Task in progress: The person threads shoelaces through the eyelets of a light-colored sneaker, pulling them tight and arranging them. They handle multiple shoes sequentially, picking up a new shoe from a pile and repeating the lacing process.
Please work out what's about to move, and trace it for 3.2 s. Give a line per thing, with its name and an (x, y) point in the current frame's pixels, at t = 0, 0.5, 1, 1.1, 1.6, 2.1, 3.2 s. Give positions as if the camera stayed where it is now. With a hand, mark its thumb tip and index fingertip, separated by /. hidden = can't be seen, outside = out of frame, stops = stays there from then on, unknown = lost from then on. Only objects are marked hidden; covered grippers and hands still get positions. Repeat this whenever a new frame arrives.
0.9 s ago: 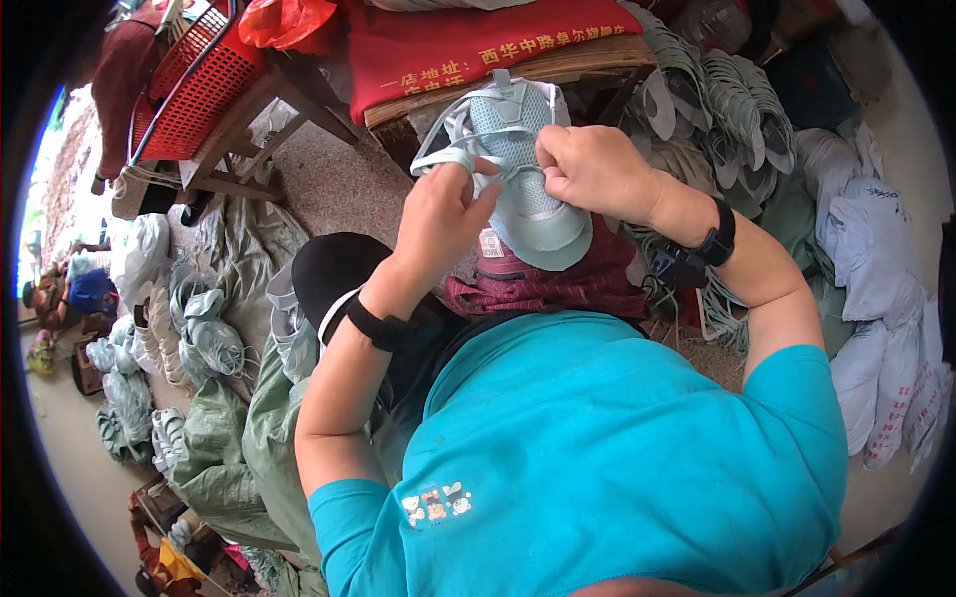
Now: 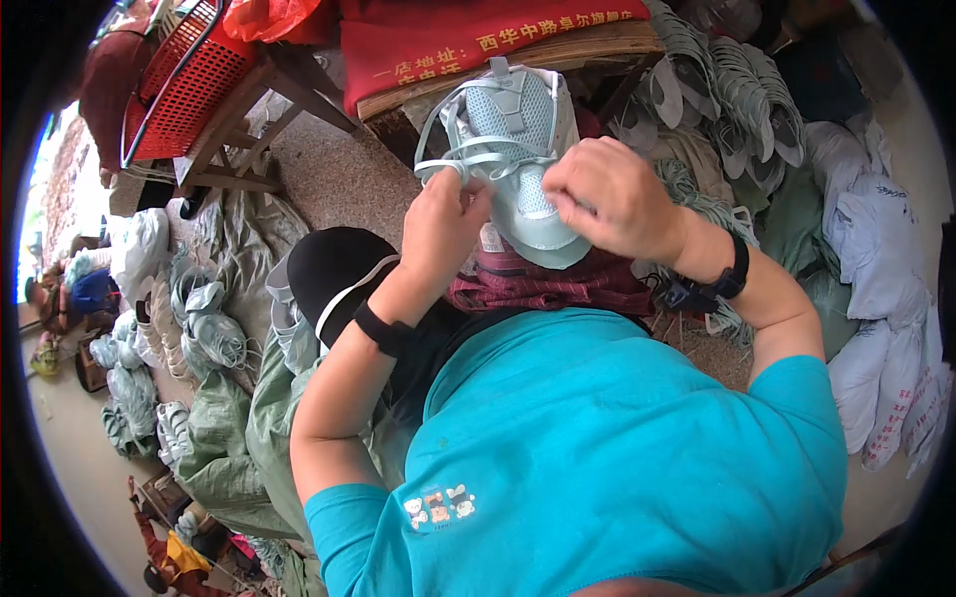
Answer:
light blue shoelace: (475, 152) (462, 130) (483, 115) (477, 125) (428, 111) (511, 154) (525, 156)
left hand: (485, 186)/(473, 192) (397, 68)/(419, 125) (316, 15)/(386, 160) (321, 25)/(391, 124) (252, 73)/(296, 60) (183, 278)/(185, 277) (475, 164)/(484, 175)
right hand: (558, 197)/(555, 182) (507, 182)/(506, 171) (500, 247)/(513, 237) (509, 263)/(515, 252) (507, 145)/(512, 156) (769, 77)/(769, 78) (556, 139)/(570, 164)

